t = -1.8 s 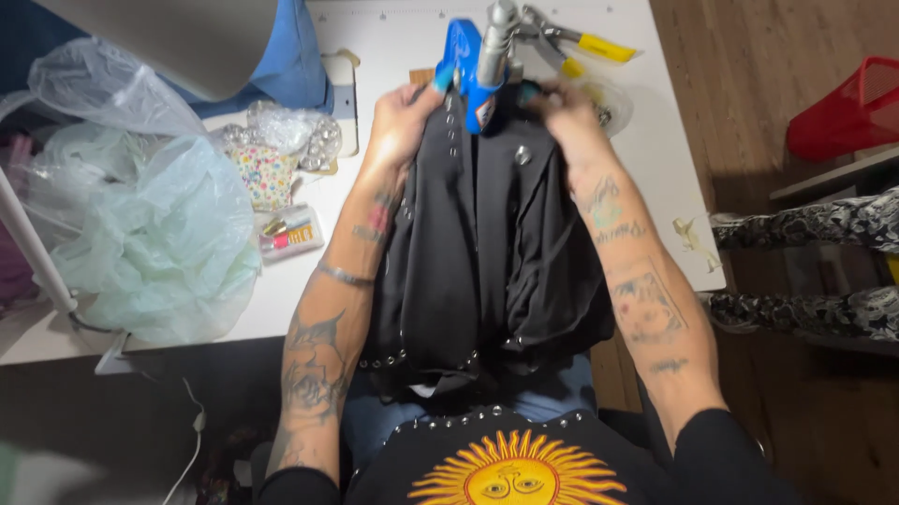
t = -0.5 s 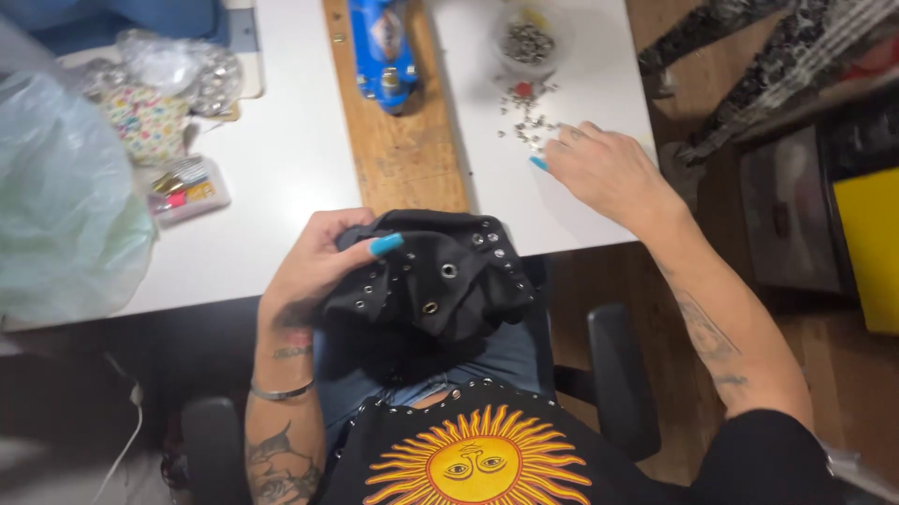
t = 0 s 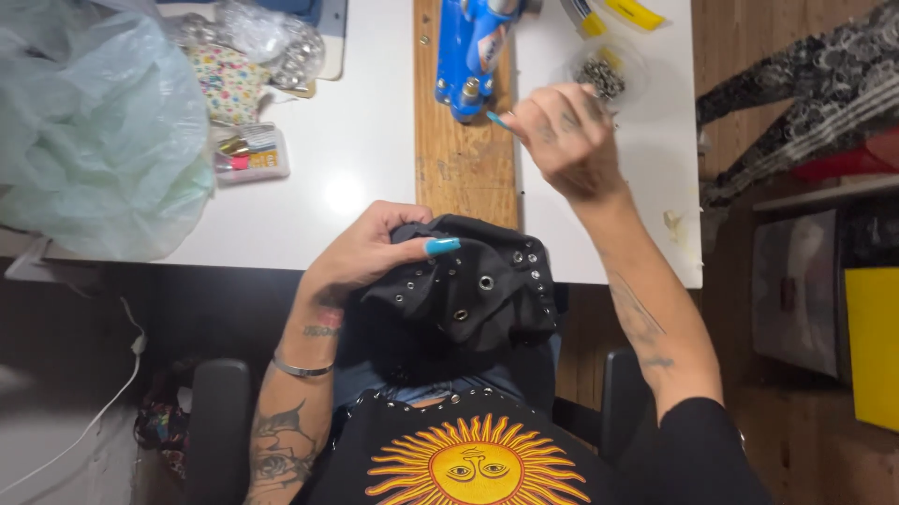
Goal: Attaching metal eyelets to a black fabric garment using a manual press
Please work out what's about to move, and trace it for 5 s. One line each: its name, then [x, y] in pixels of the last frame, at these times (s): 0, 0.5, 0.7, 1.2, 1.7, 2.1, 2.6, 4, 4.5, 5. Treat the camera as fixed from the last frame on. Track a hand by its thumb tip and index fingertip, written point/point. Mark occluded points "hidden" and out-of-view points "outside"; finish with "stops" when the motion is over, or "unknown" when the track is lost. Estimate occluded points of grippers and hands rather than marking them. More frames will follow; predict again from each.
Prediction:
black garment with metal eyelets: [452, 295] [443, 290] [444, 289] [460, 275] [470, 252] [462, 221] [463, 194] [451, 192] [457, 204] [462, 194]
small metal eyelet: [496, 115] [463, 88] [463, 81] hidden hidden hidden hidden hidden hidden hidden
left hand: [447, 242]/[413, 254] [441, 245]/[419, 259] [440, 244]/[420, 257] [474, 224]/[467, 219] [465, 148]/[459, 170] [426, 95]/[424, 114] [432, 45]/[423, 66] [441, 8]/[406, 43] [443, 16]/[411, 47] [442, 13]/[416, 43]
right hand: [499, 120]/[526, 115] [469, 82]/[483, 95] [469, 80]/[481, 84] [480, 277]/[465, 184] [542, 126]/[532, 138] [529, 78]/[528, 92] [525, 35]/[530, 42] [522, 49]/[515, 23] [621, 75]/[629, 63] [598, 193]/[622, 150]

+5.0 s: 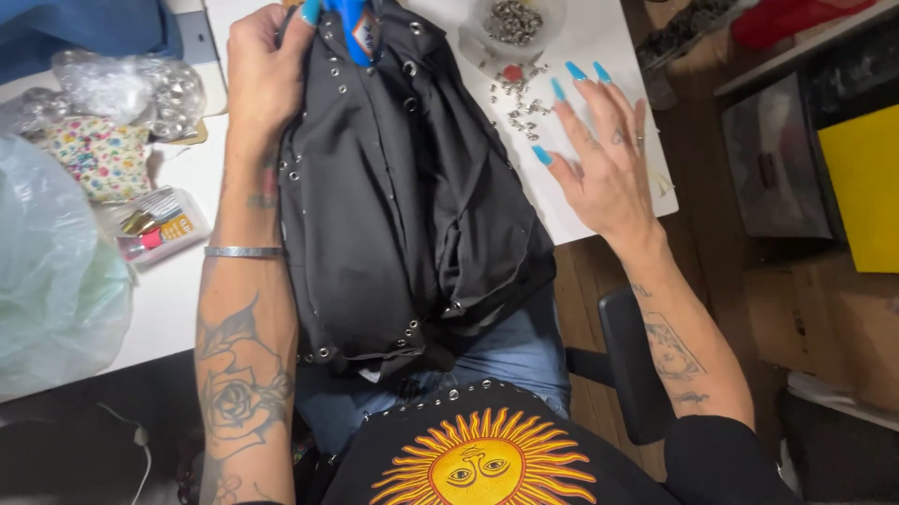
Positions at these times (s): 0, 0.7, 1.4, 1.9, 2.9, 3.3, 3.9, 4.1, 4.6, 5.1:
black garment with metal eyelets: [405, 196] [404, 193] [407, 194] [405, 194] [404, 192] [405, 193] [405, 192] [405, 192] [403, 209] [390, 213]
right hand: [545, 154]/[556, 102] [564, 145]/[557, 141] [562, 154]/[557, 159] [564, 160]/[557, 163] [546, 198]/[544, 167] [554, 213]/[547, 169] [576, 232]/[573, 215] [586, 236]/[580, 235] [411, 85]/[402, 68] [362, 82]/[352, 64]

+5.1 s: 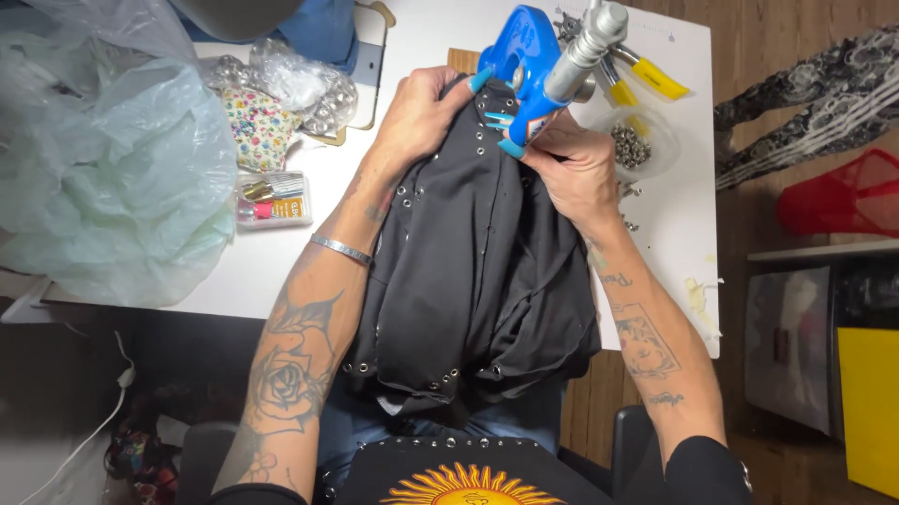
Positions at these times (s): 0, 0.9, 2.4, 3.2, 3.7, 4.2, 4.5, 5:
press lever with blue handle: hidden hidden hidden hidden hidden [775, 64] [744, 154] [804, 56]
right hand: [508, 148]/[509, 133] [506, 153]/[502, 134] [506, 162]/[508, 126] [585, 168]/[585, 140] unknown

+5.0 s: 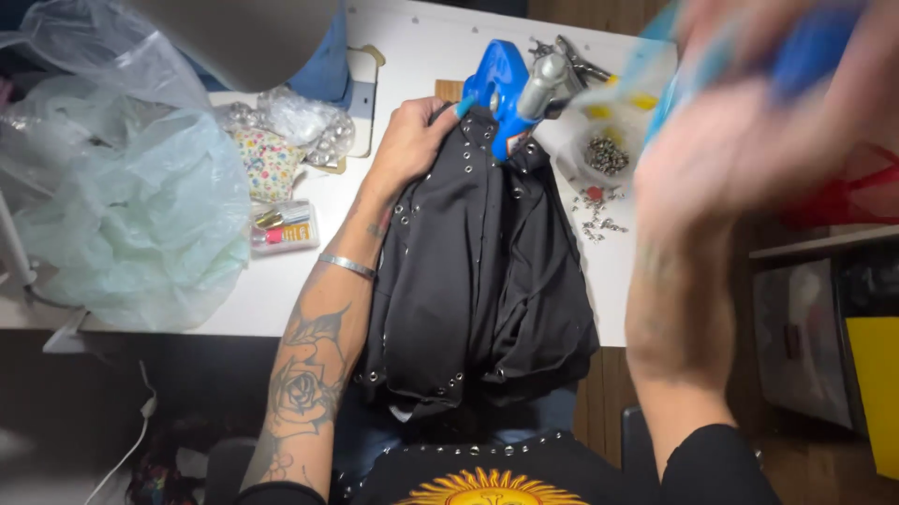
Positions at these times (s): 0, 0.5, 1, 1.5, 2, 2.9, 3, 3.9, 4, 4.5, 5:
black garment with metal eyelets: [475, 269] [475, 264] [487, 256] [485, 264] [475, 285] [483, 328] [484, 331] [537, 376] [510, 362] [491, 306] [487, 289]
press lever with blue handle: [709, 73] [557, 22] hidden hidden hidden hidden hidden hidden hidden hidden hidden
left hand: [464, 103]/[440, 135] [462, 92]/[429, 122] [461, 75]/[450, 109] [469, 82]/[457, 118] [454, 158]/[449, 152] [439, 185]/[441, 184] [446, 195]/[448, 206] [491, 287]/[454, 320] [485, 264]/[463, 288] [467, 227]/[446, 243] [462, 220]/[441, 238]
right hand: [850, 51]/[770, 61] outside/[572, 3] [536, 138]/[531, 109] [533, 120]/[535, 118] [513, 161]/[533, 146] [526, 284]/[492, 218] [505, 319]/[480, 282] [589, 288]/[571, 252] [557, 263]/[552, 243] [527, 229]/[548, 238] [529, 213]/[541, 228]

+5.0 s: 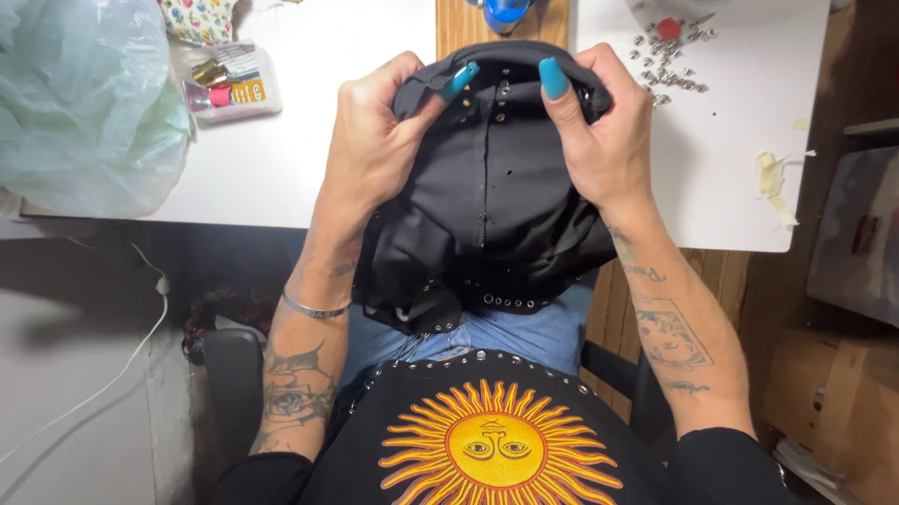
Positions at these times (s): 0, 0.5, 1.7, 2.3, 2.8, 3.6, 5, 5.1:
black garment with metal eyelets: [480, 185] [499, 190] [478, 210] [478, 214] [481, 218] [495, 182] [483, 135] [481, 134]
left hand: [449, 85]/[419, 113] [451, 74]/[409, 111] [432, 86]/[411, 113] [435, 85]/[413, 119] [435, 82]/[411, 117] outside/[430, 27] outside outside
right hand: [545, 72]/[565, 97] [748, 57]/[771, 69] outside outside [515, 99]/[552, 68] outside outside outside

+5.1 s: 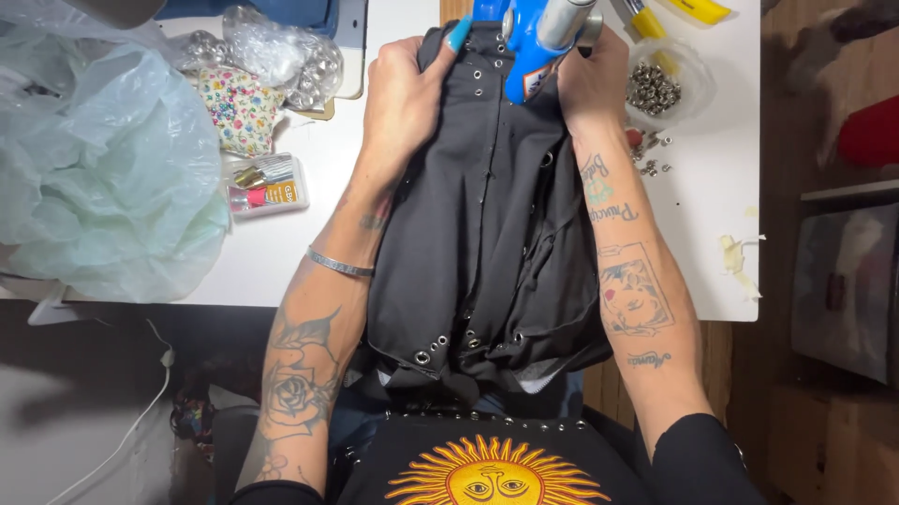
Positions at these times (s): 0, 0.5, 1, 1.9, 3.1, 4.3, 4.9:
black garment with metal eyelets: [485, 224] [490, 232] [507, 224] [508, 229] stops
small metal ring washer: hidden hidden hidden [655, 221] hidden [499, 87] hidden
left hand: [461, 30]/[414, 76] [456, 63]/[430, 78] [457, 59]/[441, 64] [470, 43]/[436, 73] [464, 46]/[437, 61] [460, 64]/[437, 83] [462, 60]/[437, 85]
right hand: [549, 39]/[530, 61] [569, 64]/[555, 78] unknown

